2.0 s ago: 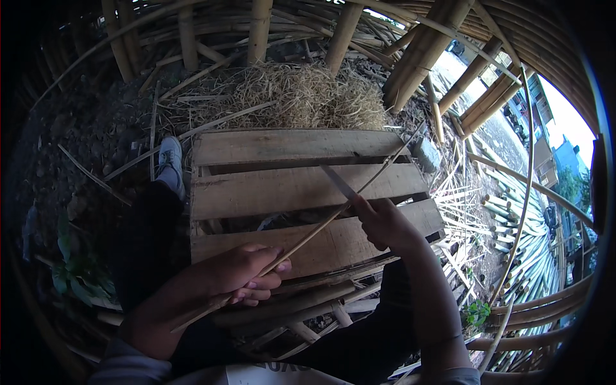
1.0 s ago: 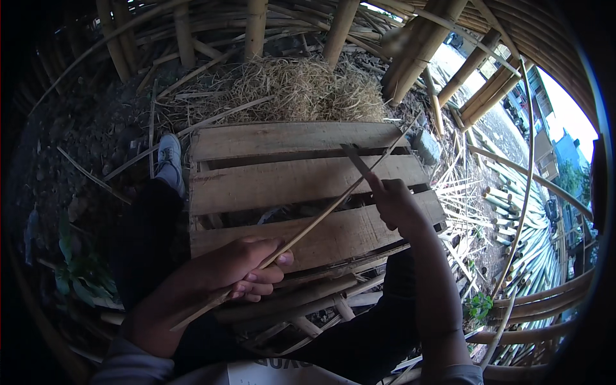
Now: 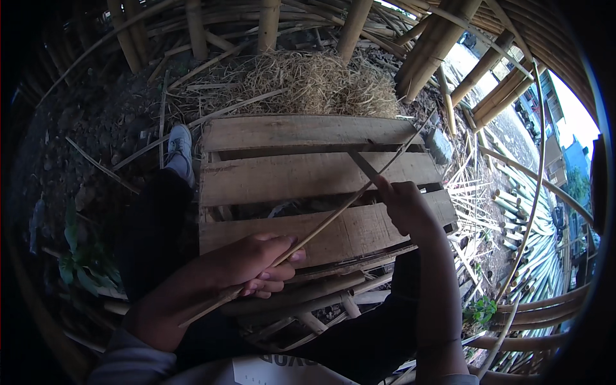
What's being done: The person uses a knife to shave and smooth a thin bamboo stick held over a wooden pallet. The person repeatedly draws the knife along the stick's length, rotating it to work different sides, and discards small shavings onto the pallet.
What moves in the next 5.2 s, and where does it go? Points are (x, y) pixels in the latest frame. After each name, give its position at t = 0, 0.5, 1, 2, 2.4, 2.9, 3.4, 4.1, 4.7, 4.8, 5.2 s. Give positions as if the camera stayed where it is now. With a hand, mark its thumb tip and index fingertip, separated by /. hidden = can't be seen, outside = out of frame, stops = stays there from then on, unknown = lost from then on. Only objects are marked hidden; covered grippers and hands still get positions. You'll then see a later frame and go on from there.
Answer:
pink-handled knife: (372, 173) (393, 166) (408, 158) (381, 170) (393, 159) (393, 158) (395, 161) (367, 174) (372, 171) (369, 174) (349, 181)
left hand: (294, 235)/(293, 262) (292, 236)/(291, 267) (288, 239)/(285, 268) (281, 238)/(280, 267) (284, 237)/(281, 266) (283, 240)/(280, 268) (281, 241)/(278, 269) (287, 239)/(284, 264) (289, 236)/(287, 264) (288, 237)/(286, 264) (293, 238)/(292, 264)
right hand: (375, 181)/(380, 213) (398, 168)/(403, 199) (406, 162)/(413, 188) (390, 170)/(400, 201) (399, 167)/(405, 198) (393, 166)/(402, 197) (401, 164)/(407, 192) (376, 177)/(385, 207) (379, 179)/(384, 204) (378, 180)/(383, 207) (358, 190)/(367, 215)

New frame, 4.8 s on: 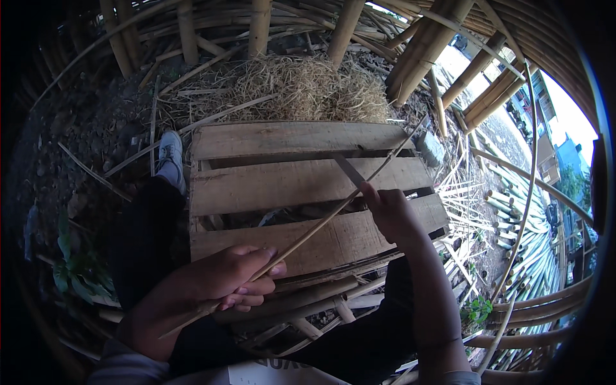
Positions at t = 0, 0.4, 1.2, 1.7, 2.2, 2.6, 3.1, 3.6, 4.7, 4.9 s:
thin bamboo stick: (319, 225) (319, 223) (322, 213) (310, 204) (314, 205) (319, 199) (325, 210) (325, 201) (317, 192) (308, 197)
pink-handled knife: (357, 179) (337, 187) (333, 181) (311, 176) (324, 175) (334, 164) (344, 167) (352, 155) (326, 181) (335, 168)
left hand: (275, 246)/(275, 273) (280, 247)/(280, 273) (285, 234)/(287, 261) (195, 174)/(190, 182) (151, 173)/(149, 168) (151, 185)/(136, 182) (154, 157)/(146, 158) (149, 171)/(142, 176) (266, 261)/(283, 286) (260, 252)/(274, 268)
right hand: (366, 185)/(372, 212) (346, 196)/(355, 221) (330, 193)/(339, 215) (309, 201)/(317, 214) (318, 196)/(329, 211) (330, 186)/(336, 201) (341, 190)/(344, 204) (345, 179)/(345, 193) (346, 190)/(346, 191) (348, 181)/(349, 187)

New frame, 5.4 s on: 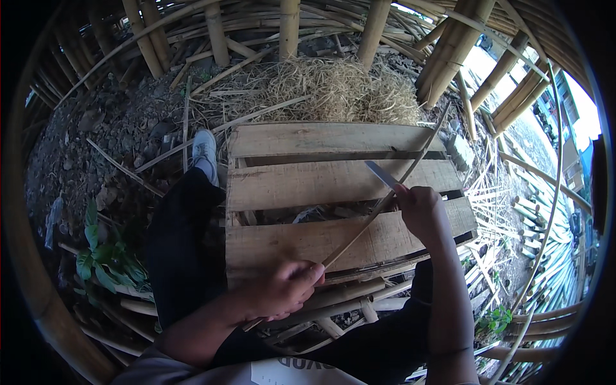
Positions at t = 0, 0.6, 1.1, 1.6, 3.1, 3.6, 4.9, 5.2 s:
thin bamboo stick: (373, 215) (367, 220) (370, 219) (368, 220) (370, 219) (365, 218) stops
pink-handled knife: (389, 180) (361, 208) (390, 179) (378, 190) (352, 209) (377, 190) (372, 189) (367, 192)
left hand: (320, 268)/(320, 289) (321, 268)/(313, 289) (320, 272)/(313, 292) (316, 277)/(308, 295) (316, 264)/(317, 293) (314, 259)/(312, 286) stops
right hand: (399, 186)/(406, 204) (375, 217)/(386, 236) (399, 185)/(401, 204) (390, 197)/(396, 218) (368, 217)/(375, 237) (385, 196)/(390, 221) (380, 198)/(387, 226) (373, 205)/(382, 229)

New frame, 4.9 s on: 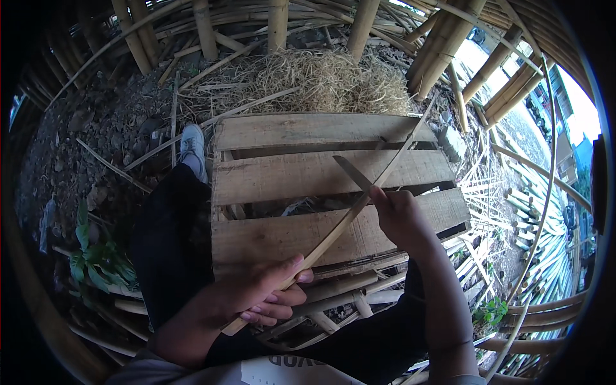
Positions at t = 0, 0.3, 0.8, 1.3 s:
pink-handled knife: (362, 180) (357, 184) (353, 191) (351, 194)
right hand: (371, 190)/(378, 218) (364, 197)/(373, 222) (366, 199)/(376, 225) (363, 206)/(367, 224)

